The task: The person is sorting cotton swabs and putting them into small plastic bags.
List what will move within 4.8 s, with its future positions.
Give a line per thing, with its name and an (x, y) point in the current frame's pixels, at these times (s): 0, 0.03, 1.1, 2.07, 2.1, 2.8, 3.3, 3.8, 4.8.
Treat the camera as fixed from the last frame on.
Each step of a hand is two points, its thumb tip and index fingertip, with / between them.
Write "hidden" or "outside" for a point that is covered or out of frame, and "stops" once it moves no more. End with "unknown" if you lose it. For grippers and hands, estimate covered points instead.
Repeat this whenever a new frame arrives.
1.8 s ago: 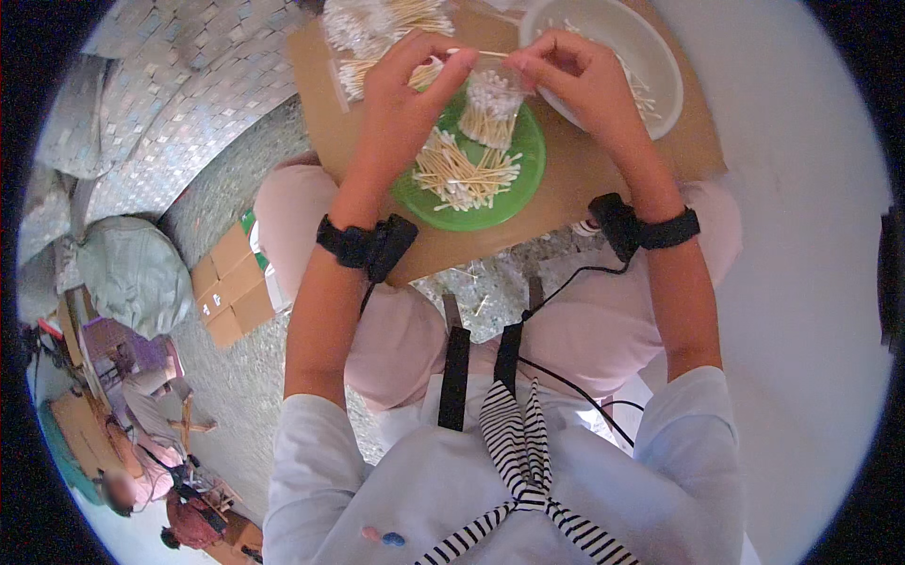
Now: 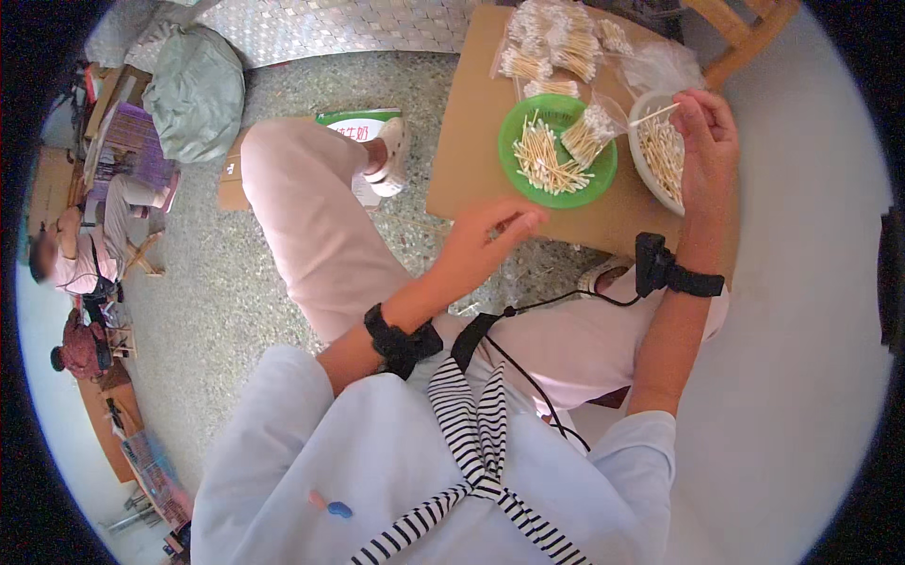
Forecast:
wooden cotton swab: (655, 113) (653, 114) hidden hidden hidden (620, 125) (641, 117) hidden hidden
left hand: (534, 222)/(538, 222) (533, 223)/(538, 223) (493, 186)/(502, 192) (531, 191)/(539, 191) (535, 187)/(543, 185) (605, 132)/(596, 132) (618, 103)/(615, 102) (647, 106)/(644, 107) (605, 118)/(607, 109)
right hand: (683, 104)/(682, 93) (681, 103)/(679, 94) (653, 103)/(658, 90) (666, 131)/(669, 125) (668, 132)/(671, 126) (650, 125)/(652, 124) (658, 138)/(660, 139) (667, 153)/(669, 148) (648, 130)/(647, 125)

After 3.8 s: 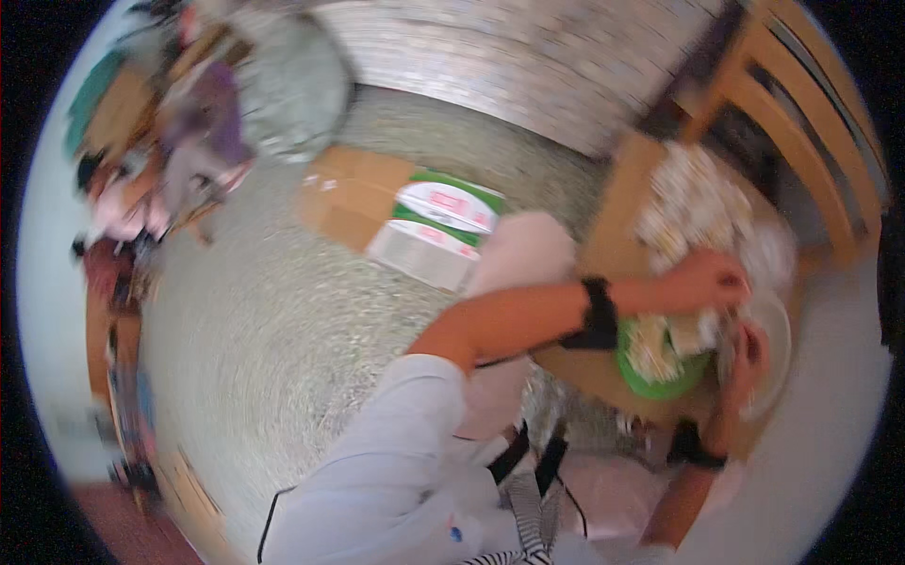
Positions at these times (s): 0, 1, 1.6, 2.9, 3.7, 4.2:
left hand: (741, 298)/(736, 293) (701, 303)/(705, 290) (724, 263)/(724, 261) (714, 313)/(717, 304) (710, 284)/(715, 273) (694, 312)/(701, 301)
right hand: (738, 330)/(740, 324) (731, 315)/(731, 304) (743, 321)/(746, 316) (742, 319)/(742, 308) (710, 316)/(711, 313) (711, 311)/(710, 306)

